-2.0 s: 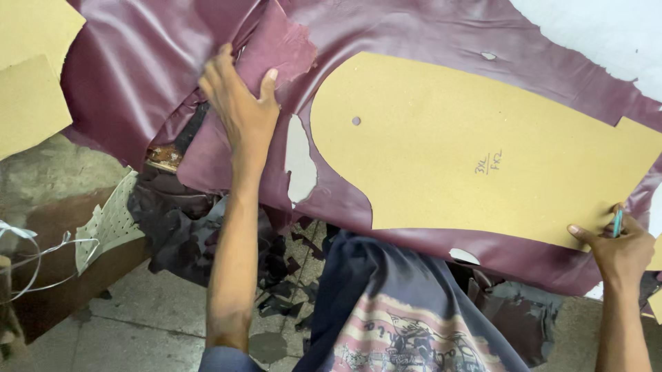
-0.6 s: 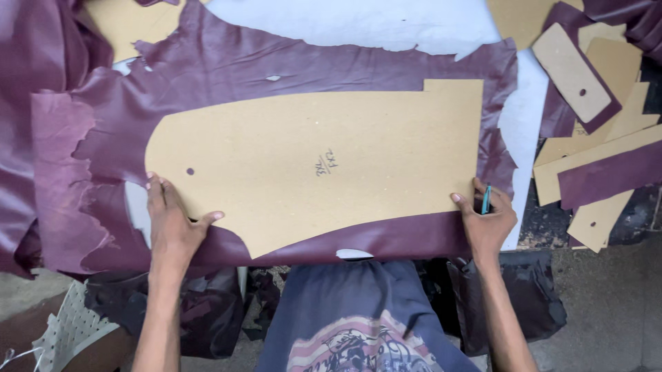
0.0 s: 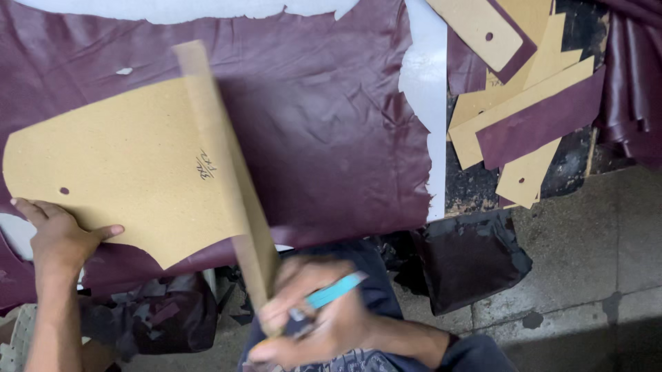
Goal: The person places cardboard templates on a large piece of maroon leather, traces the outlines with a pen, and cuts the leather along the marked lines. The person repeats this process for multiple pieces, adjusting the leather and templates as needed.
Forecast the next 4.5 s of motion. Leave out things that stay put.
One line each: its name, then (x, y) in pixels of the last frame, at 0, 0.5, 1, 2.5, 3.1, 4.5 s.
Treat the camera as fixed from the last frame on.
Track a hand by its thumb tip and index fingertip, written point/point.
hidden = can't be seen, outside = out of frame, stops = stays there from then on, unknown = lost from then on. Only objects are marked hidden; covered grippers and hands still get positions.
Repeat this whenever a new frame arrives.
large cardboard sleeve template: (165, 165) (178, 179) (239, 136) (150, 181) (146, 177) (171, 160)
teal cutting knife: (331, 292) (327, 293) (449, 134) (27, 147) (89, 111) outside
maroon leather hide: (290, 134) (290, 134) (289, 225) (185, 53) stops
left hand: (118, 223)/(23, 205) (128, 234)/(30, 210) (140, 217)/(47, 192) (155, 228)/(91, 170) (135, 223)/(73, 166) (107, 230)/(40, 169)
right hand: (275, 357)/(285, 313) (277, 305)/(292, 293) (416, 142)/(438, 145) (65, 157)/(5, 134) (128, 125)/(69, 97) outside

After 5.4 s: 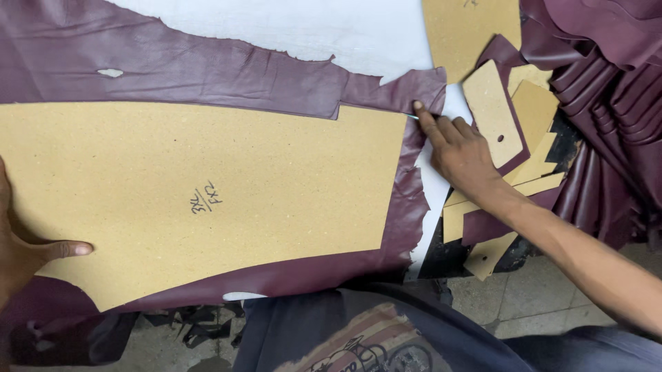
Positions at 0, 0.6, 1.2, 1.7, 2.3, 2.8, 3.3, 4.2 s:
large cardboard sleeve template: (186, 191) (182, 182) (203, 184) (221, 198) (213, 187) (205, 179) (188, 144) (178, 195)
teal cutting knife: (414, 118) (410, 124) (396, 222) (397, 255) (415, 245) (418, 241) (246, 264) (218, 278)
left hand: (87, 246)/(31, 187) (355, 233)/(351, 174) (369, 247)/(370, 175) (344, 235)/(346, 188) (82, 257)/outside (92, 247)/(2, 223) (95, 240)/outside (127, 254)/(39, 178)
right hand: (442, 142)/(419, 101) (412, 143)/(418, 116) (385, 244)/(409, 216) (398, 275)/(409, 250) (396, 238)/(405, 229) (396, 237)/(406, 229) (262, 273)/(256, 255) (194, 299)/(155, 281)

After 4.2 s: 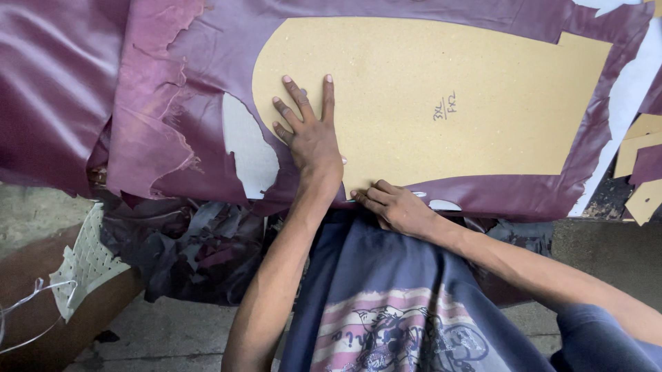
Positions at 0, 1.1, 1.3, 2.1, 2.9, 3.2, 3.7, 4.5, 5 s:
large cardboard sleeve template: (429, 103) (414, 91) (412, 87) (459, 96) (433, 72) (442, 82) (438, 89) (434, 90) (470, 100)
teal cutting knife: (414, 194) (631, 181) (629, 168) (393, 89) (365, 77) (350, 87) (315, 65) outside (490, 58)
left hand: (341, 164)/(325, 76) (353, 158)/(335, 69) (359, 147)/(348, 81) (415, 108)/(395, 76) (421, 101)/(405, 86) (445, 106)/(417, 89) (456, 115)/(423, 88) (454, 120)/(425, 93) (459, 125)/(433, 94)
right hand: (380, 216)/(355, 193) (582, 190)/(566, 166) (585, 182)/(572, 162) (399, 134)/(379, 140) (389, 119)/(371, 132) (390, 130)/(379, 141) (355, 100)/(345, 115) outside (504, 74)/(499, 61)

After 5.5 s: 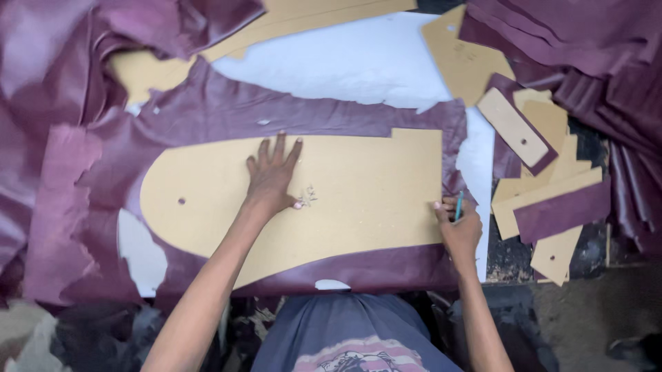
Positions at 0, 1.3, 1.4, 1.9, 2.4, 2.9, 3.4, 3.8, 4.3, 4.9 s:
large cardboard sleeve template: (300, 196) outside stops
teal cutting knife: (458, 208) (446, 218) (438, 214) (436, 213) (436, 218) (436, 218) (421, 210) (418, 206) (457, 187) (400, 31)
maroon leather hide: (279, 116) (330, 179) (324, 174) (265, 110) stops
sleeve-shaped maroon leather piece: hidden (311, 193) (311, 193) (311, 193) (306, 183) (290, 192) (325, 190) (324, 197) (297, 171) outside
left hand: (297, 210)/(299, 140) (290, 62)/(296, 56) (288, 101)/(293, 87) (160, 228)/(142, 209) (151, 191)/(118, 185) (138, 194)/(117, 201) (254, 215)/(262, 211) (272, 225)/(269, 214) (159, 138)/(164, 115) outside
right hand: (438, 207)/(447, 205) (422, 216)/(440, 218) (418, 219)/(441, 219) (411, 222)/(431, 224) (414, 221)/(438, 222) (406, 222)/(432, 224) (396, 214)/(409, 225) (396, 210)/(408, 220) (444, 170)/(443, 179) (390, 32)/(407, 27)

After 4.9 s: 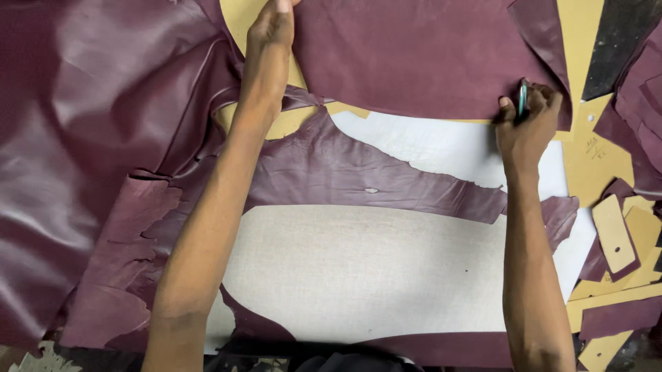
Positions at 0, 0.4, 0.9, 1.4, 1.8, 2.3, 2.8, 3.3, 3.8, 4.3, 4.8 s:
teal cutting knife: (522, 99) (542, 175) (524, 222) (514, 276) (516, 292) (497, 295) (600, 257) outside (496, 320) (496, 315) (417, 236)
maroon leather hide: (352, 176) (352, 176) (339, 165) (342, 209) (345, 226) (329, 232) (351, 253) (348, 232) (330, 228) (319, 229) (314, 197)
sleeve-shaped maroon leather piece: (424, 57) (449, 70) stops
small rectangular cardboard template: (614, 234) (614, 234) (614, 234) (614, 234) (614, 234) (614, 234) (595, 235) (616, 236) (453, 276) (445, 274) (446, 270)
left hand: (284, 4)/(299, 4) (246, 163)/(245, 150) (206, 213)/(182, 209) (199, 211)/(156, 187) (184, 229)/(178, 229) (383, 288)/(383, 246) (493, 341)/(494, 300) (405, 274)/(401, 242) (396, 281)/(404, 258) (392, 282)/(404, 263) (434, 320)/(430, 283)
right hand: (510, 99)/(531, 95) (505, 175)/(523, 170) (499, 226)/(517, 228) (485, 283)/(486, 272) (491, 281)/(496, 290) (493, 286)/(496, 291) (586, 258)/(600, 249) (620, 263)/(638, 267) (472, 309)/(486, 293) (476, 306)/(483, 300) (428, 257)/(422, 235)

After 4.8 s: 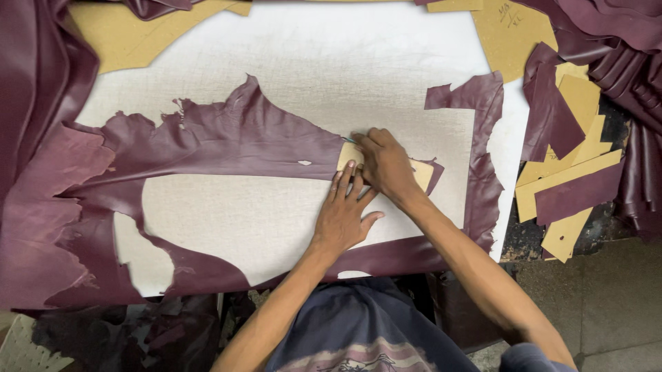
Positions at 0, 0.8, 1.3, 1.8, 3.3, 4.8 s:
teal cutting knife: (352, 141) (419, 176) (377, 201) (339, 153) (454, 215) (440, 159)
small rectangular cardboard template: (387, 167) (389, 166) (379, 157) (379, 162) (371, 171) (492, 65)
small rectangular maroon leather piece: hidden hidden hidden hidden (327, 152) (492, 95)
ragged maroon leather offcut: hidden hidden hidden hidden (448, 121) (367, 175)
left hand: (382, 215)/(376, 184) (378, 203)/(394, 166) (345, 147)/(387, 156) (368, 159)/(383, 155) (372, 187)/(383, 157) (352, 214)/(354, 206)
right hand: (367, 158)/(356, 137) (417, 183)/(420, 173) (374, 206)/(379, 195) (324, 171)/(329, 153) (449, 216)/(446, 203) (438, 170)/(444, 150)

